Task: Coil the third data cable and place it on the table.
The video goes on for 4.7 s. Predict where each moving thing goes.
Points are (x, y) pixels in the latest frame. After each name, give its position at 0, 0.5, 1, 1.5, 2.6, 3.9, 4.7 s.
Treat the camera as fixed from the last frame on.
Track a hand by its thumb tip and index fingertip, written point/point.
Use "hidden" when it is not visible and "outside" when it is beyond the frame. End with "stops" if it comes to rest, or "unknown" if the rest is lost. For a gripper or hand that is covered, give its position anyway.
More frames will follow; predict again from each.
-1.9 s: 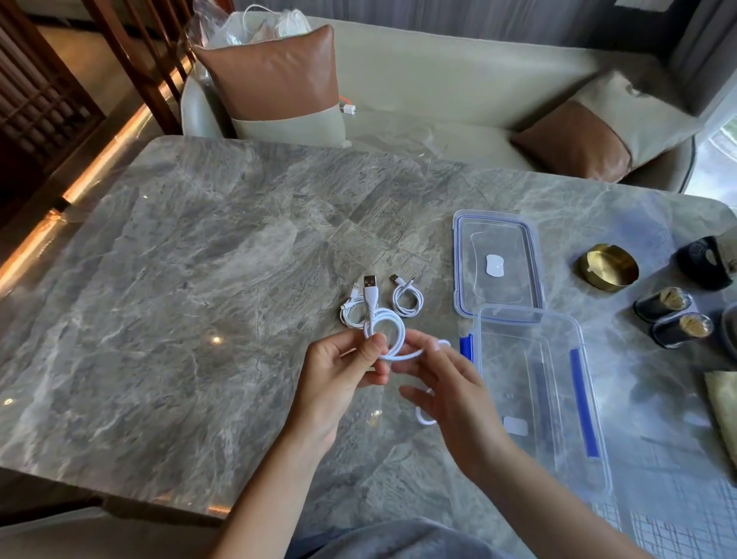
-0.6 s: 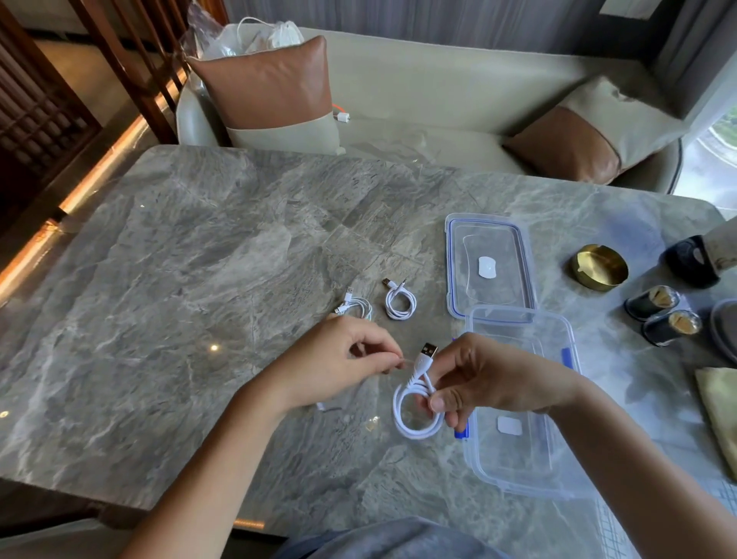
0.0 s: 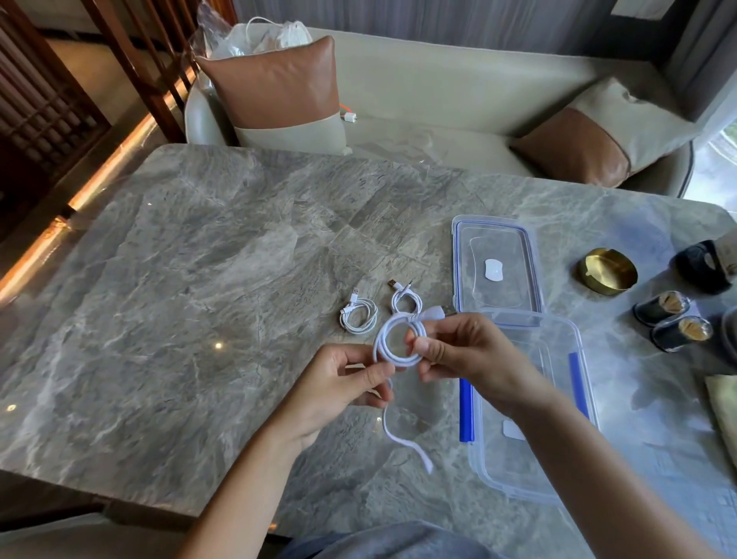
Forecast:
white USB cable: (401, 341) (395, 325) (386, 319) (381, 330) (385, 365) (373, 352) (362, 336)
left hand: (393, 368)/(402, 367) (389, 346)/(399, 336) (379, 328)/(392, 326) (368, 329)/(381, 333) (374, 344)/(388, 360) (360, 349)/(372, 364) (347, 327)/(367, 349)
right hand: (413, 347)/(399, 346) (407, 332)/(391, 328) (400, 329)/(392, 328) (412, 338)/(399, 333) (386, 365)/(379, 358) (377, 337)/(370, 323) (404, 304)/(392, 336)

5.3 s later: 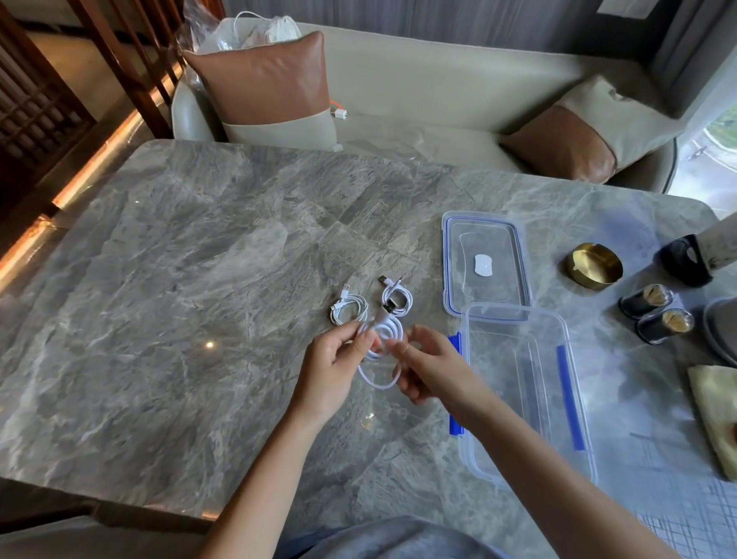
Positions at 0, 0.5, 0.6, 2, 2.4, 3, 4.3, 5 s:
white USB cable: (382, 349) (384, 362) (378, 358) (383, 342) (392, 359) (392, 369) (389, 372) (465, 339)
left hand: (375, 329)/(389, 342) (379, 348)/(382, 369) (373, 341)/(382, 360) (382, 334)/(389, 347) (393, 352)/(402, 367) (383, 356)/(385, 378) (379, 364)/(375, 364) (453, 337)/(452, 331)
right hand: (385, 338)/(394, 356) (376, 355)/(367, 356) (385, 334)/(367, 347) (378, 342)/(394, 315) (381, 363)/(378, 356) (400, 344)/(381, 356) (397, 363)/(392, 375) (470, 335)/(463, 338)

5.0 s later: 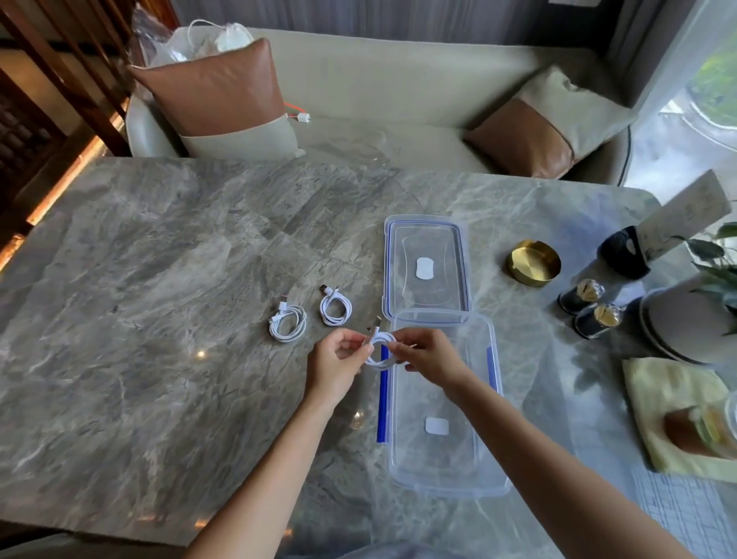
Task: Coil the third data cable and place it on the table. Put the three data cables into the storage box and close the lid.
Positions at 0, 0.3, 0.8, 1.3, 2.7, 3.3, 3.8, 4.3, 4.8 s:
white USB cable: (380, 349) (374, 333) (324, 333) (296, 336) (417, 361) (409, 360) stops
small coiled white cable: (335, 308) (335, 308) (335, 308) (336, 309) (457, 360) (453, 352) stops
thin coiled white cable: (287, 323) (287, 323) (287, 323) (287, 323) (287, 323) (287, 323) (289, 322) (296, 328) (367, 325)
left hand: (371, 347)/(367, 342) (364, 330)/(360, 326) (316, 334)/(312, 323) (285, 338)/(284, 328) (413, 335)/(421, 330) (417, 337)/(424, 323) (283, 340)/(275, 341) (276, 334)/(273, 335) (342, 321)/(339, 315)
right hand: (388, 345)/(383, 348) (382, 328)/(378, 332) (330, 326)/(331, 329) (332, 308)/(344, 304) (470, 340)/(456, 333) (453, 324)/(445, 314) (318, 318)/(322, 313) (303, 317)/(306, 316) (385, 322)/(381, 310)

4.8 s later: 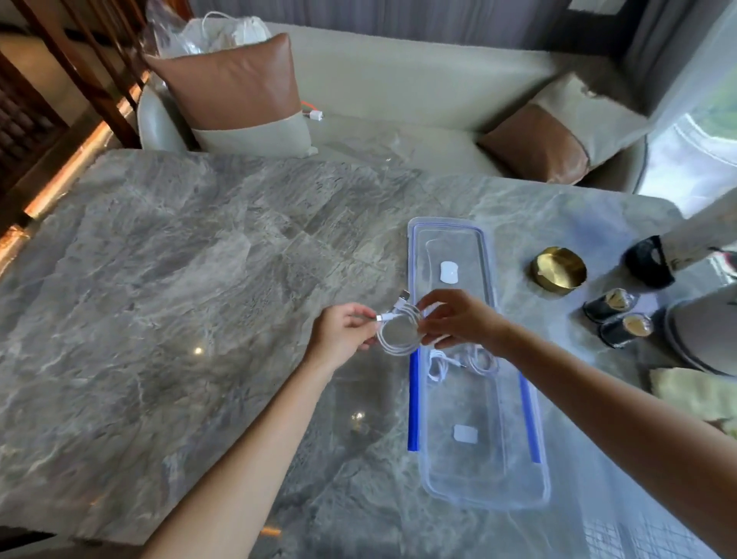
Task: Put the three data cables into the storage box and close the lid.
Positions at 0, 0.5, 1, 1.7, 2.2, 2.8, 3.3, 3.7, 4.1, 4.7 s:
thin coiled white cable: (400, 330) (467, 392) (464, 406) stops
clear blue-rimmed lid: (450, 272) (450, 272) (450, 272) (449, 271) (482, 234) (471, 382) (471, 403) stops
left hand: (377, 325)/(375, 319) (459, 376)/(453, 363) (466, 382)/(453, 372) (425, 268)/(410, 274) (421, 232)/(427, 239) (434, 356)/(415, 335) (431, 381)/(416, 358) (437, 380)/(426, 375) (439, 378)/(428, 382) (431, 379)/(434, 391)
right hand: (422, 327)/(418, 315) (497, 381)/(491, 386) (493, 384)/(490, 397) (500, 281)/(495, 280) (531, 254)/(522, 260) (522, 370)/(528, 339) (520, 390)/(520, 365) (522, 391)/(517, 385) (524, 390)/(513, 392) (524, 389)/(525, 386)

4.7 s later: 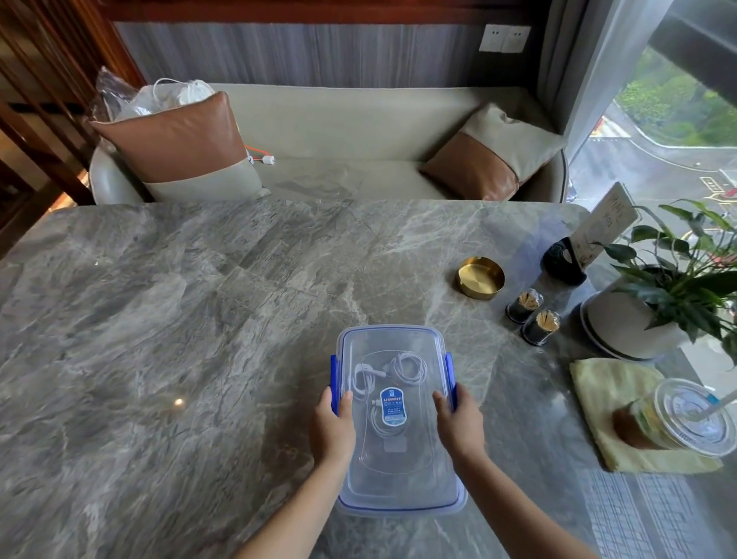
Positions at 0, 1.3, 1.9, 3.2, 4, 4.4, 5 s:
clear blue-rimmed lid: (395, 411) (400, 409) (400, 408) (399, 408) (405, 409) (401, 410) (404, 424)
left hand: (347, 394)/(350, 405) (359, 391)/(332, 378) (358, 389)/(335, 375) (358, 394)/(338, 362) (360, 387)/(346, 356) (358, 398)/(342, 360) (358, 414)/(329, 369)
right hand: (438, 393)/(442, 391) (437, 400)/(443, 382) (435, 397)/(443, 377) (438, 389)/(450, 358) (438, 386)/(455, 349) (429, 403)/(449, 362) (443, 413)/(463, 368)

